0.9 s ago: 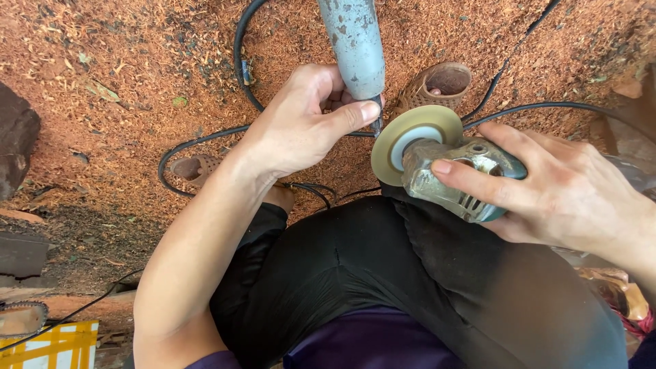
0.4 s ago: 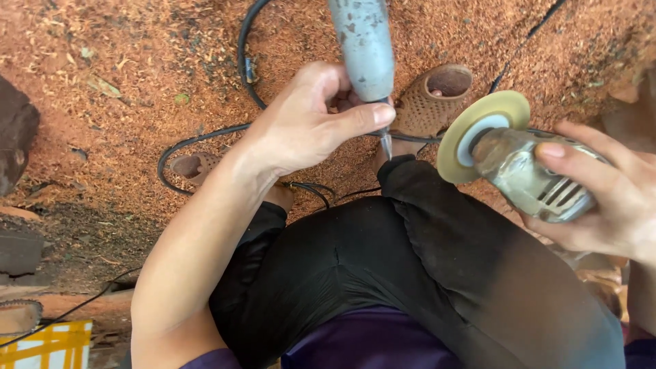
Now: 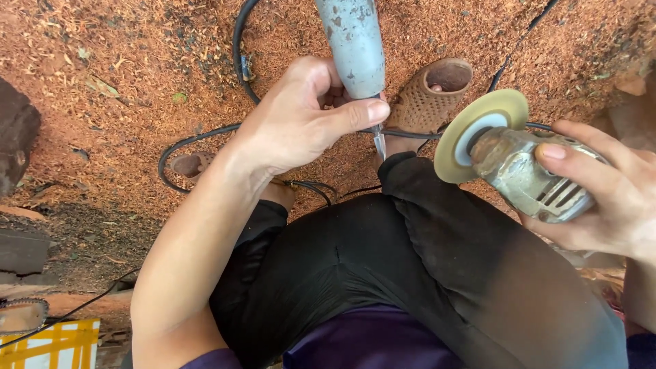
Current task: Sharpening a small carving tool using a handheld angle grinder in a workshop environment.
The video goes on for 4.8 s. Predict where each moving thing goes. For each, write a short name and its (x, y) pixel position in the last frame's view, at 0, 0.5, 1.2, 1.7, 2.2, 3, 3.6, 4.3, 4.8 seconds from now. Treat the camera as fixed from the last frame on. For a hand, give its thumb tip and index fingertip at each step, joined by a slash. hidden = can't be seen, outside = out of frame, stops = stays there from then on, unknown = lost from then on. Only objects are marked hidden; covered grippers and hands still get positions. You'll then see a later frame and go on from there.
angle grinder with yellowish disc: (518, 164) (516, 166) (510, 172) (478, 178) (460, 182) (455, 177) (450, 172) (530, 166) (519, 168)
left hand: (382, 113)/(377, 112) (381, 110)/(382, 104) (375, 108)/(378, 94) (374, 109)/(383, 88) (373, 111)/(382, 95) (373, 115)/(377, 100) (372, 113)/(376, 100) (368, 111)/(376, 84) (373, 106)/(386, 62)
right hand: (533, 199)/(552, 146) (532, 204)/(551, 151) (531, 209)/(542, 162) (525, 223)/(494, 180) (503, 210)/(461, 191) (506, 213)/(453, 183) (507, 213)/(447, 173) (539, 206)/(574, 151) (531, 206)/(555, 159)

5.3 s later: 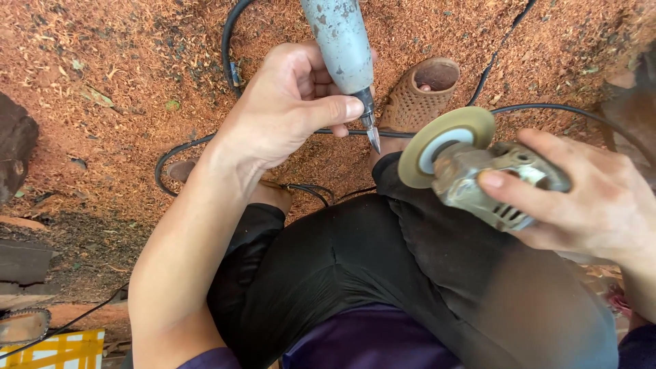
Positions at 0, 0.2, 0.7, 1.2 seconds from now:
angle grinder with yellowish disc: (477, 174) (459, 176) (449, 178) (444, 171)
right hand: (516, 209)/(490, 176) (507, 214)/(466, 185) (496, 214)/(446, 184) (497, 212)/(437, 172)

